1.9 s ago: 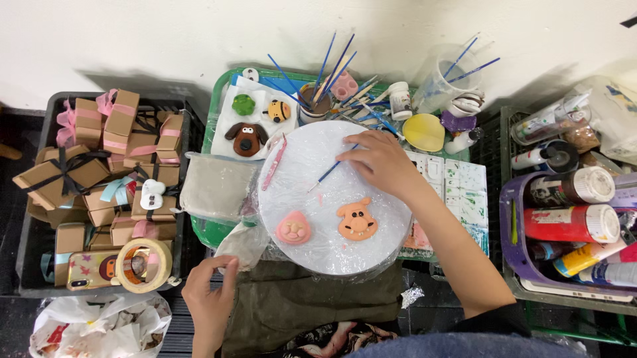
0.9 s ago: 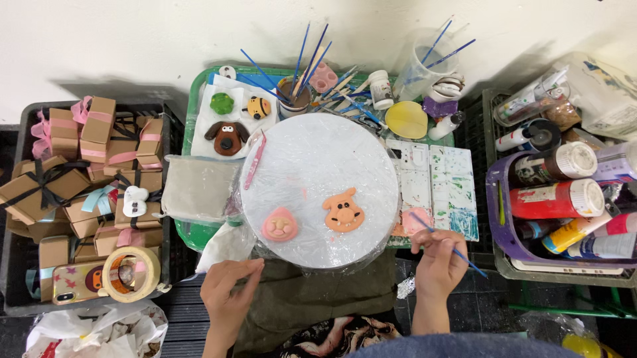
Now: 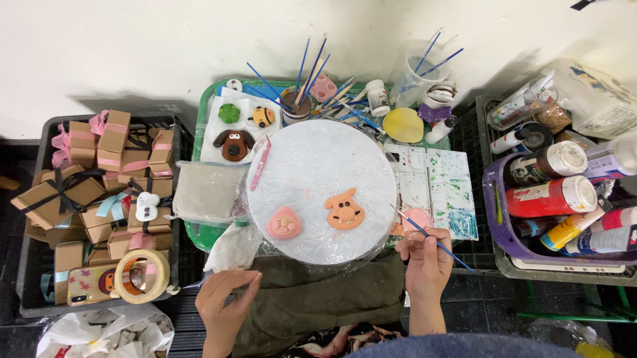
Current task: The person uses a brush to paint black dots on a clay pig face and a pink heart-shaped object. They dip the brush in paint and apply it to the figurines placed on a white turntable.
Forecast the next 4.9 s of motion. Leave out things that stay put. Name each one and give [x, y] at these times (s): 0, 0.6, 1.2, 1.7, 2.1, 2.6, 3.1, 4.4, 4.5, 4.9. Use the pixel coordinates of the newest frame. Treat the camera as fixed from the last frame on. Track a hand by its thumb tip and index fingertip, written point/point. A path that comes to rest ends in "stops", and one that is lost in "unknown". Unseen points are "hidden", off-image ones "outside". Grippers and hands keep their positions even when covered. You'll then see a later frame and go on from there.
thin blue paintbrush: [433, 240] [417, 240] [424, 242] [416, 245] [396, 241] [413, 241] [394, 238] [403, 238] stops
left hand: [257, 277]/[251, 275] [250, 282]/[251, 273] [261, 285]/[257, 279] [242, 274]/[238, 268] [263, 275]/[263, 266] [299, 267]/[303, 254] [325, 249]/[314, 201] [301, 241]/[300, 226] [303, 233]/[304, 219] [310, 223]/[309, 205]
right hand: [433, 239]/[426, 234] [414, 236]/[407, 239] [420, 238]/[414, 239] [406, 239]/[399, 228] [379, 236]/[385, 220] [398, 231]/[402, 218] [379, 233]/[385, 218] [391, 233]/[381, 229] [395, 231]/[384, 228] [397, 230]/[385, 227]

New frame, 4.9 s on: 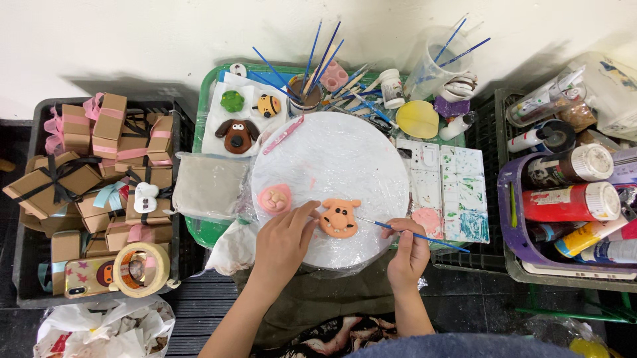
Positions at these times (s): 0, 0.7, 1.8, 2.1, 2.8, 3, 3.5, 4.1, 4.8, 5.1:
thin blue paintbrush: [414, 235] [416, 232] [462, 228] [460, 230] [414, 254] [411, 252] [413, 250] [413, 247] [410, 244] [401, 253]
left hand: [315, 222]/[315, 203] [300, 228]/[297, 221] [274, 241]/[281, 223] [279, 247]/[286, 231] [291, 256]/[296, 240] stops
right hand: [407, 231]/[395, 226] [410, 228]/[398, 224] [441, 220]/[442, 224] [437, 222]/[441, 224] [392, 239]/[394, 237] [390, 235]/[391, 234] [393, 231]/[393, 230] [394, 227]/[394, 227] [394, 226]/[393, 225] [380, 230]/[383, 230]

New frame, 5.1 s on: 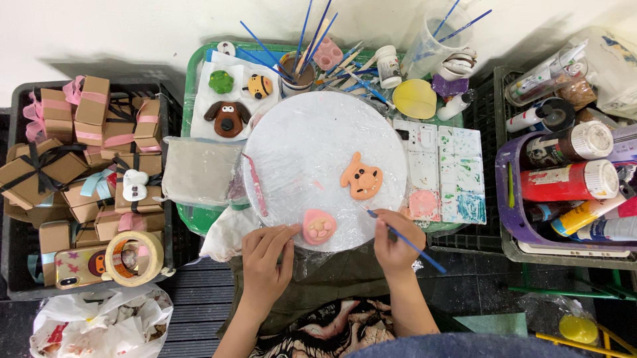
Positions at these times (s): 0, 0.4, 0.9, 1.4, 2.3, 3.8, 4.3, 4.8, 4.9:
thin blue paintbrush: [402, 238] [382, 237] [395, 218] [390, 219] [403, 224] [409, 222] [411, 220] [422, 224] [450, 226]
left hand: [290, 240]/[295, 228] [290, 242]/[294, 227] [299, 248]/[303, 235] [300, 249]/[303, 236] [298, 248]/[303, 235] [299, 246]/[303, 235] [299, 246]/[303, 235] [298, 246]/[302, 235] [292, 245]/[297, 233]
right hand: [381, 215]/[383, 215] [366, 213]/[372, 213] [373, 198]/[373, 198] [371, 199]/[377, 202] [383, 202]/[386, 204] [391, 206]/[388, 204] [392, 206]/[389, 203] [405, 208]/[397, 204] [432, 212]/[425, 206]

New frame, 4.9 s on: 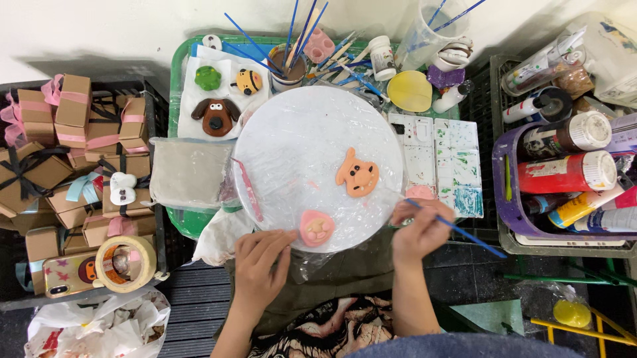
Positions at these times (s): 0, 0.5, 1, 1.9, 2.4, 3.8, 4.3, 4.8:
thin blue paintbrush: [447, 223] [457, 214] [419, 248] [425, 228] [387, 246] [394, 236] [421, 237] [448, 206]
left hand: [287, 246]/[291, 234] [303, 258]/[303, 251] [293, 254]/[291, 251] [308, 252]/[306, 244] [313, 253]/[315, 245] stops
right hand: [429, 209]/[421, 203] [442, 199]/[441, 201] [396, 229]/[403, 228] [394, 216]/[396, 214] [354, 225]/[360, 230] [364, 219]/[364, 220] [390, 219]/[391, 217] [419, 201]/[423, 205]

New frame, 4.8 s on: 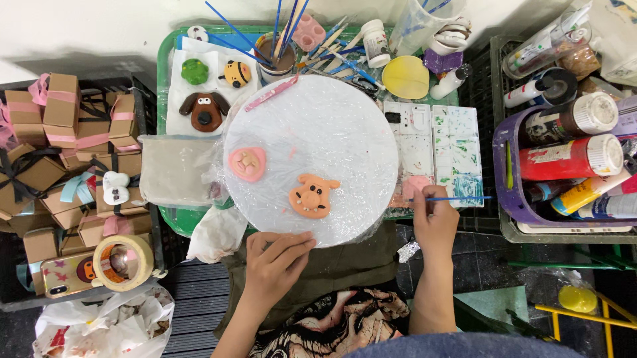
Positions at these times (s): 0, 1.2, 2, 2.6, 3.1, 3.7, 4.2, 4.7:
thin blue paintbrush: [448, 198] [392, 233] [392, 214] [388, 215] [388, 216] [392, 219] [378, 243] [375, 244]
right hand: [418, 193]/[422, 197] [359, 215]/[357, 215] [363, 205]/[359, 205] [360, 208]/[357, 208] [360, 209]/[358, 209] [362, 211]/[359, 213] [345, 220]/[348, 219] [342, 220]/[347, 219]

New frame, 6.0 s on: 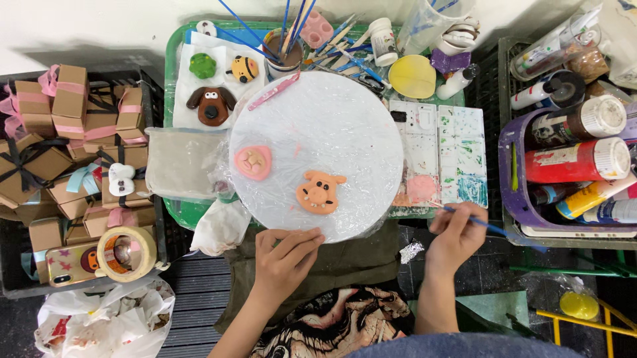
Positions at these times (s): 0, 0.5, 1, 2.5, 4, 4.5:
thin blue paintbrush: [489, 227] [382, 248] [379, 246] [381, 245] [410, 238] [396, 240]
right hand: [459, 206]/[454, 207] [349, 225]/[357, 226] [347, 223]/[355, 223] [349, 221]/[357, 220] [379, 213]/[385, 214] [367, 219]/[366, 218]

